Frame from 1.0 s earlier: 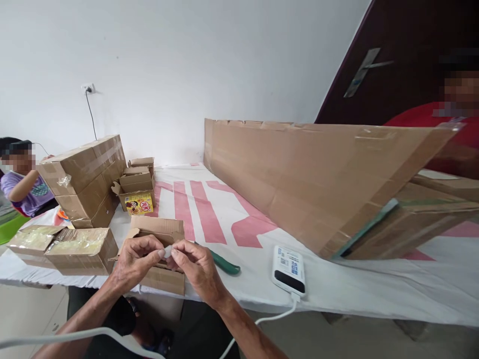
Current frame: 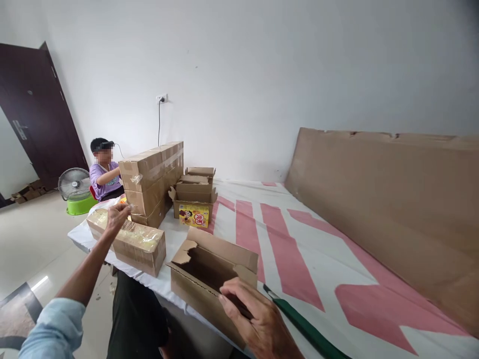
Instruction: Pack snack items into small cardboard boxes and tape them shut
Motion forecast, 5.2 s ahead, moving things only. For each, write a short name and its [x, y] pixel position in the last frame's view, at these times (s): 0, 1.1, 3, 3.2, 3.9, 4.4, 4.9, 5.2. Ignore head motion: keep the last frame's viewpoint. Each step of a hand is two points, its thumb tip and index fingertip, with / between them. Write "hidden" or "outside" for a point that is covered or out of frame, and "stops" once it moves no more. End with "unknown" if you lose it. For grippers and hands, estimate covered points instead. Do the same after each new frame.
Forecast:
open small cardboard box: [213, 282] [215, 268] [190, 210] [188, 208] stops
taped small cardboard box: [140, 246] [140, 246] [140, 246] [140, 246] [140, 246] [141, 241] [200, 266] [200, 269]
green utility knife: [305, 327] [305, 327] [305, 327] [305, 327] [292, 307] [290, 305] [265, 279] [252, 275]
left hand: [135, 206]/[132, 212] [130, 191]/[127, 194] [196, 227]/[187, 227] [195, 221]/[186, 220] [208, 233]/[203, 222] [138, 247]/[155, 224] [185, 246]/[184, 235] [171, 248]/[176, 248]
right hand: [224, 292]/[222, 300] [225, 312]/[221, 305] [205, 234]/[209, 213] [247, 262]/[242, 249] [292, 316]/[290, 312] [297, 315]/[295, 316] [261, 278]/[255, 281] [251, 280]/[245, 278]

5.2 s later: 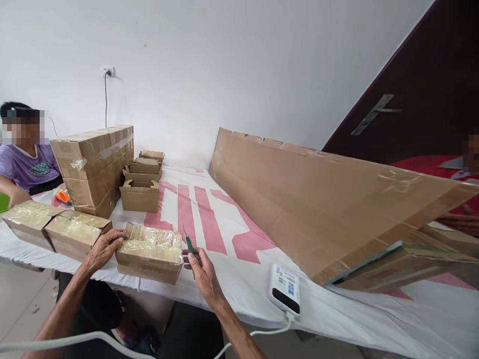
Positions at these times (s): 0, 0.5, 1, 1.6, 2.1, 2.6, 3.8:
green utility knife: [191, 247] [191, 247] [191, 246] [173, 238] [153, 237] [150, 235] [158, 231]
left hand: [123, 240]/[128, 239] [126, 249]/[128, 248] [124, 244]/[126, 247] [132, 255]/[140, 241] [132, 259]/[140, 245] [133, 258]/[135, 250] [134, 258]/[141, 250]
right hand: [189, 251]/[185, 250] [190, 250]/[188, 250] [190, 250]/[188, 249] [180, 239]/[171, 238] [161, 235]/[159, 241] [159, 233]/[157, 240] [166, 230]/[166, 239]

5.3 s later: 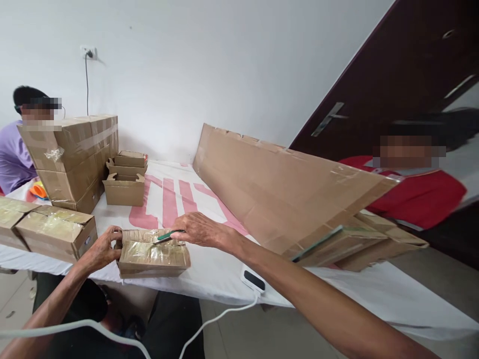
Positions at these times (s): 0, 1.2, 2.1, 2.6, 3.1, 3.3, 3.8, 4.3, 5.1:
taped small cardboard box: [153, 254] [156, 254] [154, 247] [157, 246] [157, 246] [157, 247] [157, 245] [152, 259] [131, 261]
green utility knife: [169, 236] [167, 238] [223, 227] [192, 228] [173, 227] [207, 220] [191, 235] [200, 253] [200, 253]
left hand: [124, 253]/[129, 249] [133, 231]/[131, 242] [132, 227]/[126, 237] [140, 225]/[138, 236] [139, 224]/[141, 234] [137, 225]/[140, 235] [141, 228]/[139, 233] [133, 243]/[130, 249] [151, 229]/[143, 237]
right hand: [174, 236]/[180, 242] [175, 237]/[180, 241] [225, 229]/[220, 232] [198, 228]/[191, 229] [178, 226]/[171, 227] [207, 220]/[204, 223] [190, 233]/[184, 232] [170, 289]/[184, 255] [133, 301]/[138, 285]

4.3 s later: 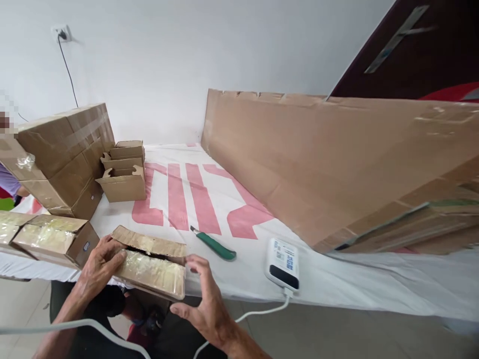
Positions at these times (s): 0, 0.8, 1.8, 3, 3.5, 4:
taped small cardboard box: [150, 265] [122, 273] [90, 291] [82, 290] stops
crumpled wad of clear tape: [26, 162] [26, 162] [26, 162] [24, 201] [84, 238] [89, 246]
left hand: [126, 250]/[125, 255] [142, 234]/[136, 243] [93, 247]/[93, 258] [85, 255]/[96, 242] [85, 239]/[96, 244] [90, 241]/[89, 251]
right hand: [171, 299]/[185, 259] [132, 312]/[131, 301] [74, 198]/[80, 198] [31, 202]/[40, 203] [93, 233]/[93, 234] [99, 246]/[104, 246]

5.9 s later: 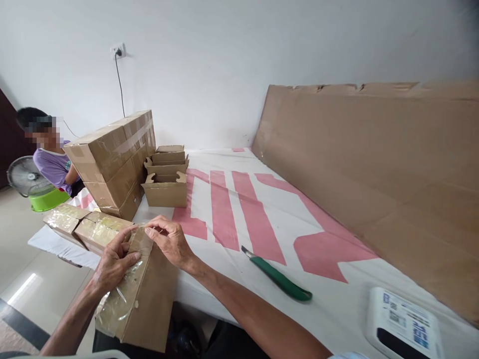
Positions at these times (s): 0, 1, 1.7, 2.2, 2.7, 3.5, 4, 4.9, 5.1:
taped small cardboard box: [138, 289] [137, 296] [136, 296] [136, 294] [133, 295] [133, 298] [130, 299] stops
crumpled wad of clear tape: [142, 228] [142, 232] [139, 238] [141, 225] [160, 241] [147, 249] [139, 247] [140, 251] [139, 251]
left hand: [143, 252]/[139, 227] [140, 251]/[138, 237] [138, 243]/[135, 243] [138, 242]/[132, 237] [147, 249]/[143, 253] [140, 249]/[138, 251] [141, 247]/[136, 255] [142, 255]/[141, 252] [144, 254]/[141, 253]
right hand: [145, 230]/[143, 232] [143, 227]/[146, 233] [139, 230]/[141, 237] [142, 217]/[146, 224] [162, 231]/[162, 241] [152, 245]/[155, 252] [145, 249]/[150, 255] stops

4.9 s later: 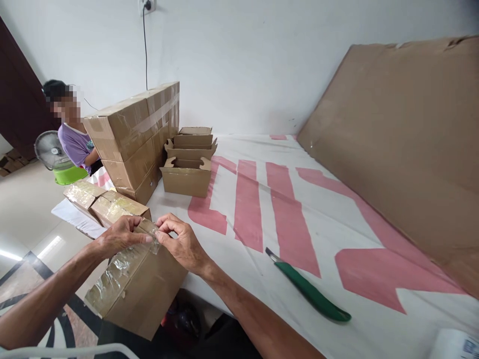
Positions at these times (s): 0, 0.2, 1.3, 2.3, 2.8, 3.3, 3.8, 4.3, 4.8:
taped small cardboard box: [138, 282] [138, 282] [140, 283] [146, 281] [148, 283] [149, 286] stops
left hand: [155, 241]/[154, 236] [157, 240]/[153, 238] [157, 249]/[151, 233] [156, 252]/[157, 228] [166, 239]/[151, 240] [160, 248]/[147, 247] [165, 247]/[150, 248] [164, 248]/[151, 249] [159, 250]/[150, 252]

